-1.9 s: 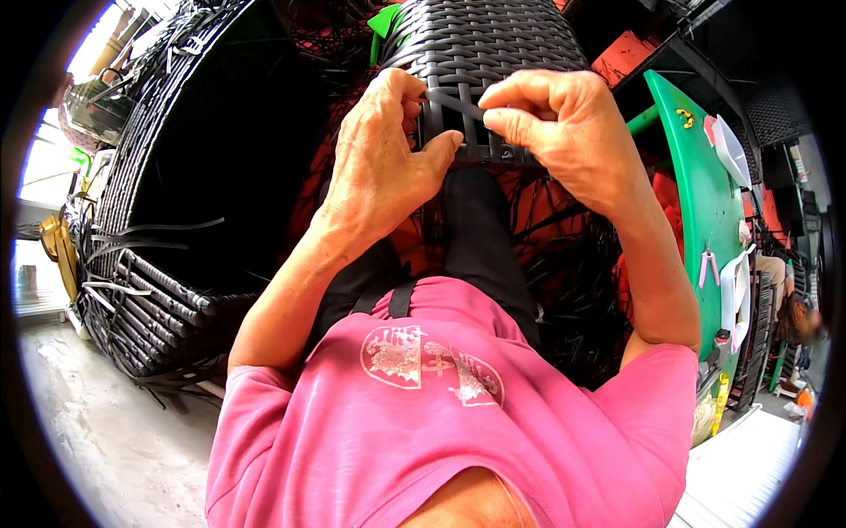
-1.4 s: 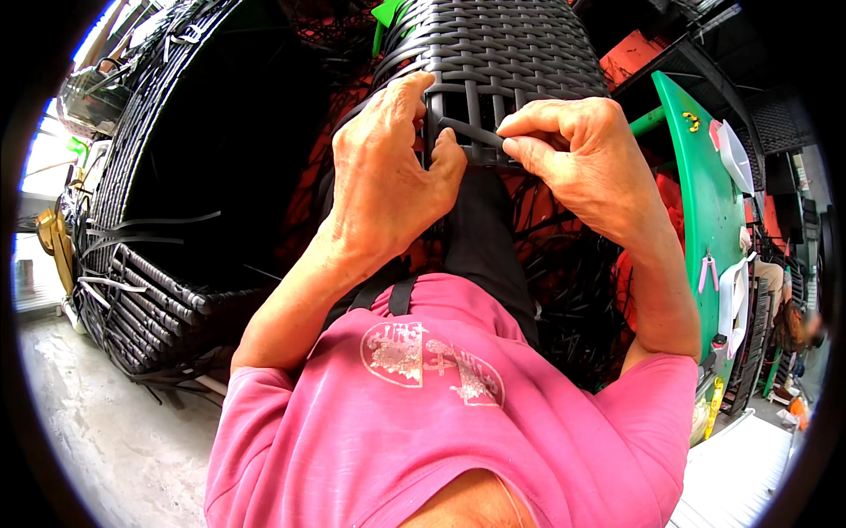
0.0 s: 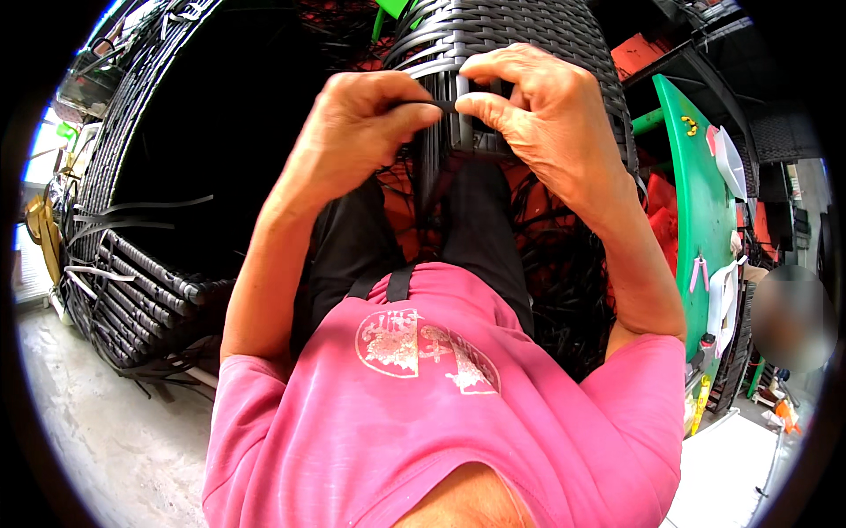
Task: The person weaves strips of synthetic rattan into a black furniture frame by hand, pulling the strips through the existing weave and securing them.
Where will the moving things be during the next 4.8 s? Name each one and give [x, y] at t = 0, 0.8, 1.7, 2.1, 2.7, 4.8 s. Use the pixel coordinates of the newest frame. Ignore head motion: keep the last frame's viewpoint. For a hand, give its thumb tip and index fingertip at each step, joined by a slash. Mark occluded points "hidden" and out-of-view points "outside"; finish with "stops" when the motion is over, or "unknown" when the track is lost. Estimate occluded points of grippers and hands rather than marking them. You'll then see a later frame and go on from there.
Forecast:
black woven rattan furniture frame: [516, 40] [520, 70] [520, 28] [494, 25] [605, 64] hidden
black synthetic rattan strip: [447, 106] [415, 90] [432, 96] [328, 111] [638, 151] [338, 151]
left hand: [434, 111]/[430, 113] [382, 86]/[392, 72] [414, 129]/[421, 108] [238, 149]/[250, 151] [554, 103]/[572, 94] unknown
right hand: [473, 90]/[480, 76] [617, 182]/[623, 154] [647, 188]/[654, 177] [626, 185]/[633, 167] [648, 169]/[645, 155] [355, 111]/[348, 135]

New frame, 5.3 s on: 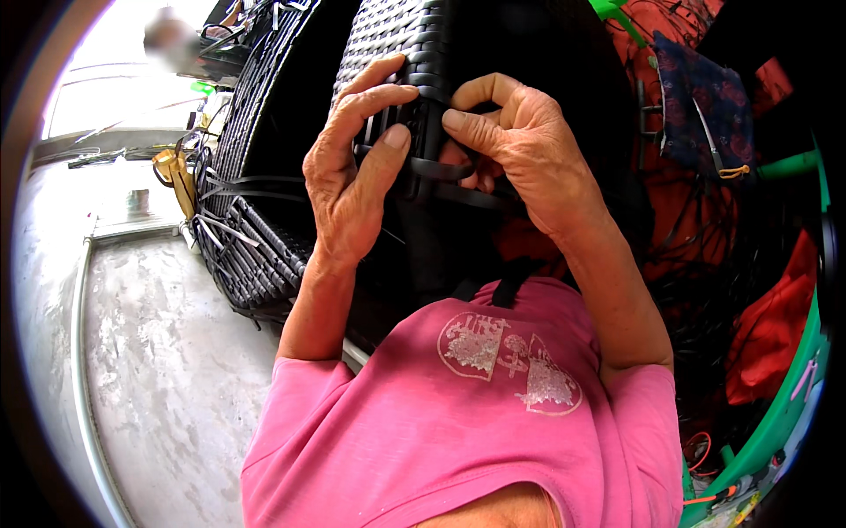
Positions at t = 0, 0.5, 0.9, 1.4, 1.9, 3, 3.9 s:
black woven rattan furniture frame: [399, 46] [404, 34] [405, 34] [414, 29] [417, 29] [415, 57] [479, 55]
black synthetic rattan strip: [439, 169] [442, 158] [444, 157] [461, 144] [450, 145] [419, 142] [480, 114]
left hand: [402, 133]/[411, 94] [402, 120]/[412, 89] [400, 119]/[415, 88] [433, 86]/[420, 89] [420, 83]/[412, 98] [327, 105]/[362, 96] [369, 125]/[391, 125]
right hand: [444, 113]/[448, 115] [447, 126]/[464, 107] [446, 123]/[467, 107] [473, 95]/[474, 96] [482, 114]/[458, 122] [516, 87]/[531, 125] [650, 98]/[609, 84]

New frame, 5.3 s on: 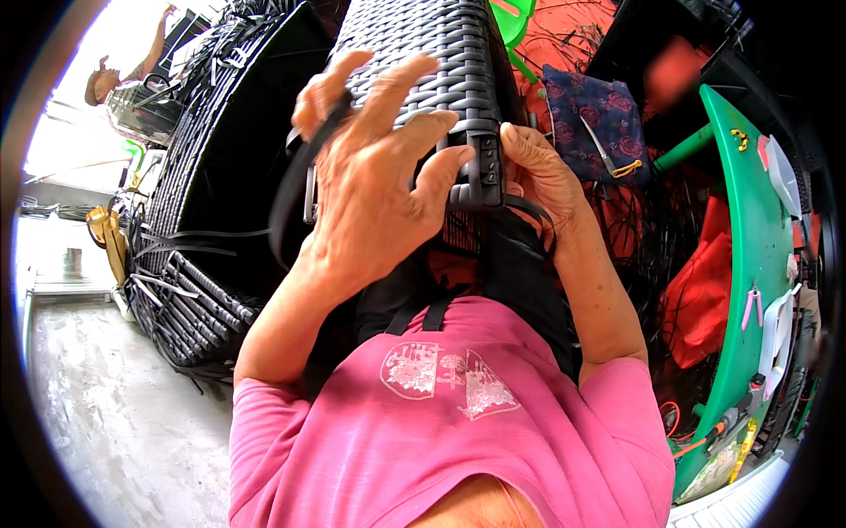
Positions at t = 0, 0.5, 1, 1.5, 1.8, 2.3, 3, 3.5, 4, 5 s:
black woven rattan furniture frame: [423, 66] [436, 53] [432, 53] [421, 91] [407, 106] [396, 107] [405, 105] [401, 92] [415, 92] [425, 97]
black synthetic rattan strip: [297, 172] [323, 61] [331, 80] [387, 146] [274, 176] [261, 178] [261, 171] [260, 175] [279, 174] [280, 171]
left hand: [451, 148]/[448, 125] [448, 128]/[446, 118] [456, 119]/[465, 112] [358, 98]/[355, 88] [210, 167]/[176, 168] [302, 165]/[318, 176] [300, 145]/[310, 155] [306, 146]/[313, 154] [309, 145]/[325, 150] [313, 140]/[323, 148]
right hand: [507, 120]/[485, 145] [505, 120]/[487, 149] [490, 127]/[514, 124] [490, 126]/[502, 99] [502, 122]/[503, 87] [519, 115]/[497, 105] [503, 126]/[479, 112] [522, 118]/[486, 111] [537, 112]/[512, 108] [531, 134]/[538, 103]

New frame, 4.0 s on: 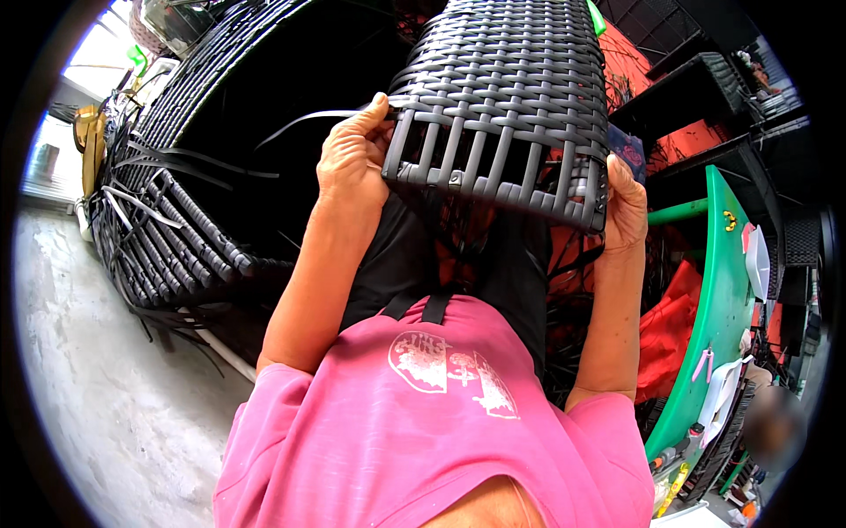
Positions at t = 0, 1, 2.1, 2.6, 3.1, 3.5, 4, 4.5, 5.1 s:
black woven rattan furniture frame: [505, 90] [520, 100] [507, 97] [515, 101] [517, 106] [512, 107] stops
black synthetic rattan strip: [324, 115] [332, 111] [327, 124] [331, 125] [333, 122] [328, 122] [330, 131] stops
left hand: [368, 96]/[381, 108] [379, 92]/[385, 106] [370, 101]/[386, 107] [372, 101]/[387, 109] [379, 103]/[392, 108] [376, 104]/[391, 109] [368, 111]/[388, 116] [362, 113]/[382, 118] [356, 113]/[371, 120]
right hand: [604, 153]/[580, 139] [603, 171]/[614, 148] [612, 158]/[604, 151] [614, 155]/[580, 158] [605, 168]/[622, 152] [602, 168]/[606, 158] [601, 159]/[601, 160] [655, 148]/[578, 145] [643, 144]/[562, 141]

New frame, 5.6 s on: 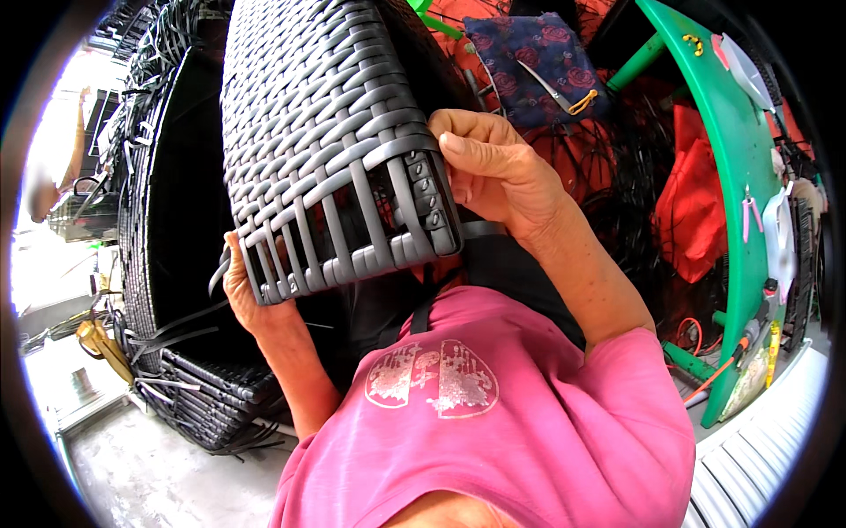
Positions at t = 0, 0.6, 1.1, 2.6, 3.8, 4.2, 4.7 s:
black woven rattan furniture frame: [328, 125] [326, 120] [326, 124] [399, 72] [381, 103] [408, 60] [404, 82]
black synthetic rattan strip: [219, 268] [222, 271] [227, 272] [276, 204] [266, 209] [264, 208] [271, 199]
left hand: [222, 240]/[242, 224] [226, 235]/[244, 219] [232, 235]/[250, 217] [312, 148]/[326, 161] [304, 150]/[326, 153] [303, 139]/[321, 167] [290, 154]/[316, 142]
right hand: [451, 130]/[442, 153] [439, 128]/[413, 153] [440, 122]/[390, 146] [483, 178]/[465, 82] [320, 111]/[299, 43] [233, 149]/[220, 71] outside

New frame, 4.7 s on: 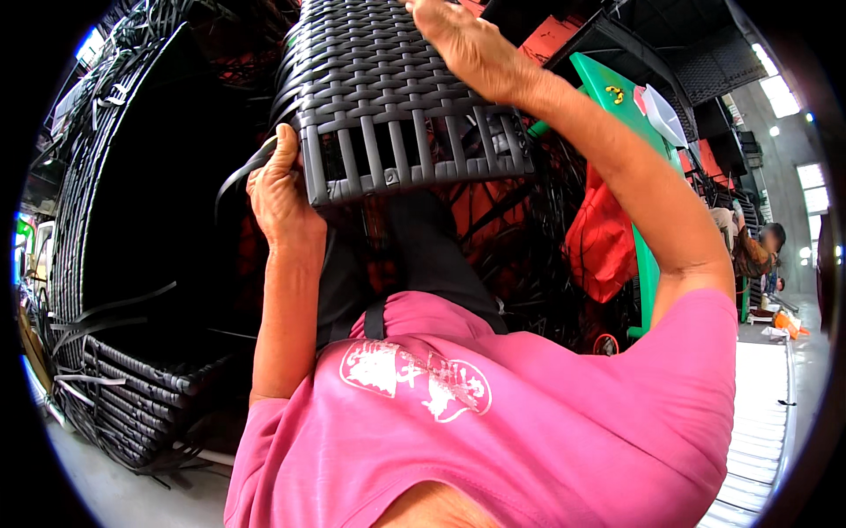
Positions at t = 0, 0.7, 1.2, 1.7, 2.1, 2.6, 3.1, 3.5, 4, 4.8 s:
black woven rattan furniture frame: [397, 86] [364, 62] [357, 34] [376, 11] [404, 76] [413, 75] [391, 77] [400, 79] [405, 65] [433, 75]
black synthetic rattan strip: [245, 169] [221, 174] hidden hidden hidden hidden hidden hidden [515, 131] [606, 151]
left hand: [276, 128]/[300, 125] [254, 130]/[274, 124] [155, 254]/[209, 140] [335, 25]/[363, 26] [398, 57]/[380, 41] [386, 60]/[365, 44] [363, 66]/[353, 51] [388, 77]/[381, 53] [405, 83]/[408, 44] [527, 131]/[547, 120]
right hand: [409, 14]/outside [351, 192]/[313, 119] [352, 208]/[316, 127] [357, 182]/[326, 117] [448, 129]/[429, 117] [446, 126]/[424, 111] [432, 130]/[414, 129] [470, 126]/[463, 118] [527, 136]/[531, 111] [682, 178]/[682, 181]

